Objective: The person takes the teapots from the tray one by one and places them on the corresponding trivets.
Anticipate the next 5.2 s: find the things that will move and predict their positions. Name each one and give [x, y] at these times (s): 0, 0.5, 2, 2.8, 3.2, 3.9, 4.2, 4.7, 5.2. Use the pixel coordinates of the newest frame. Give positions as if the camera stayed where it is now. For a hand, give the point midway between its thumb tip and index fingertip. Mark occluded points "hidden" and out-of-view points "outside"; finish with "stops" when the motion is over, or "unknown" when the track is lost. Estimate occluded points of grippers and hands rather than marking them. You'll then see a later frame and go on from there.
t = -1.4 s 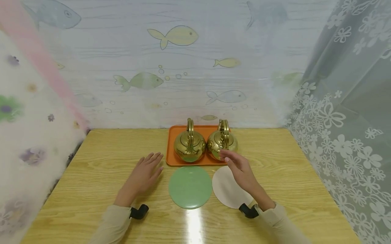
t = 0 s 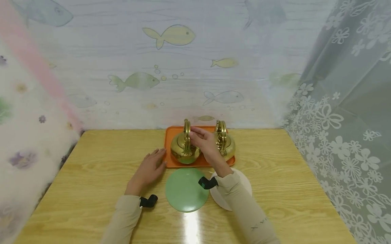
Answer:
right hand: [189, 130] [186, 131] [184, 134] [182, 139] stops

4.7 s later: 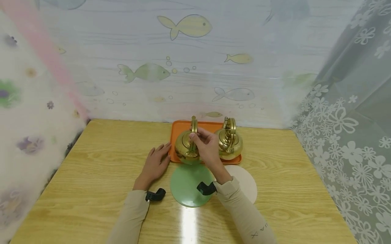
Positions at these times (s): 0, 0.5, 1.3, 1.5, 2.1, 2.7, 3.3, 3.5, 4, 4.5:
gold metal teapot: [189, 146] [189, 147] [189, 149] [188, 149] [188, 149] [188, 151] [187, 152] [187, 153] [188, 155] [189, 158]
right hand: [189, 132] [189, 132] [189, 134] [189, 135] [189, 137] [188, 140] [188, 143] [188, 144] [188, 147] [190, 148]

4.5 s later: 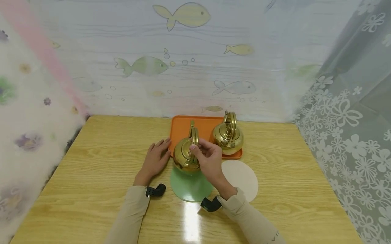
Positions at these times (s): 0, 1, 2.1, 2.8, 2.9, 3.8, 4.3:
gold metal teapot: [189, 154] [191, 162] [191, 176] stops
right hand: [190, 144] [191, 149] [191, 164] [193, 163] [194, 163] [194, 166] [194, 167]

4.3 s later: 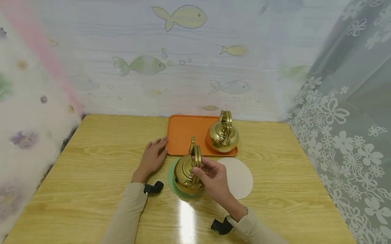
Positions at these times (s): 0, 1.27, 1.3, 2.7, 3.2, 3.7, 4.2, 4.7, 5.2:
right hand: [191, 164] [226, 136] [228, 134] [234, 117] [231, 117] [226, 120] [224, 121] stops

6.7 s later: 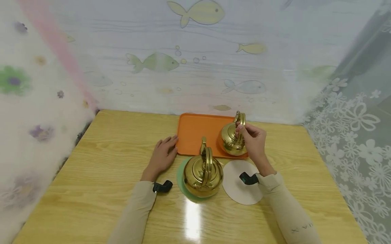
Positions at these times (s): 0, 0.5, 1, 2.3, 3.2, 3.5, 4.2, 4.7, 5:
gold metal teapot: [235, 138] [237, 140] [236, 143] [235, 148] [235, 152] [235, 153] [230, 147] [228, 145] [231, 142]
right hand: [235, 125] [239, 126] [239, 131] [238, 136] [238, 141] [239, 142] [235, 137] [233, 136] [239, 132]

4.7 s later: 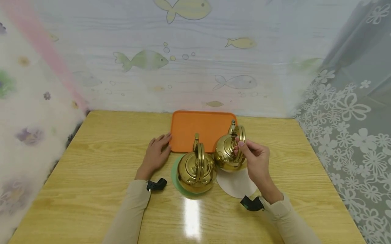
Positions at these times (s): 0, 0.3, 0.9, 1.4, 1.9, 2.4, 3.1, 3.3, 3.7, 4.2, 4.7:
gold metal teapot: [231, 152] [235, 150] [252, 166] [253, 169] [251, 174] [254, 178] [256, 181] stops
right hand: [235, 142] [241, 138] [258, 155] [260, 158] [258, 163] [260, 167] [265, 170] [267, 172] [267, 172] [264, 174] [263, 178]

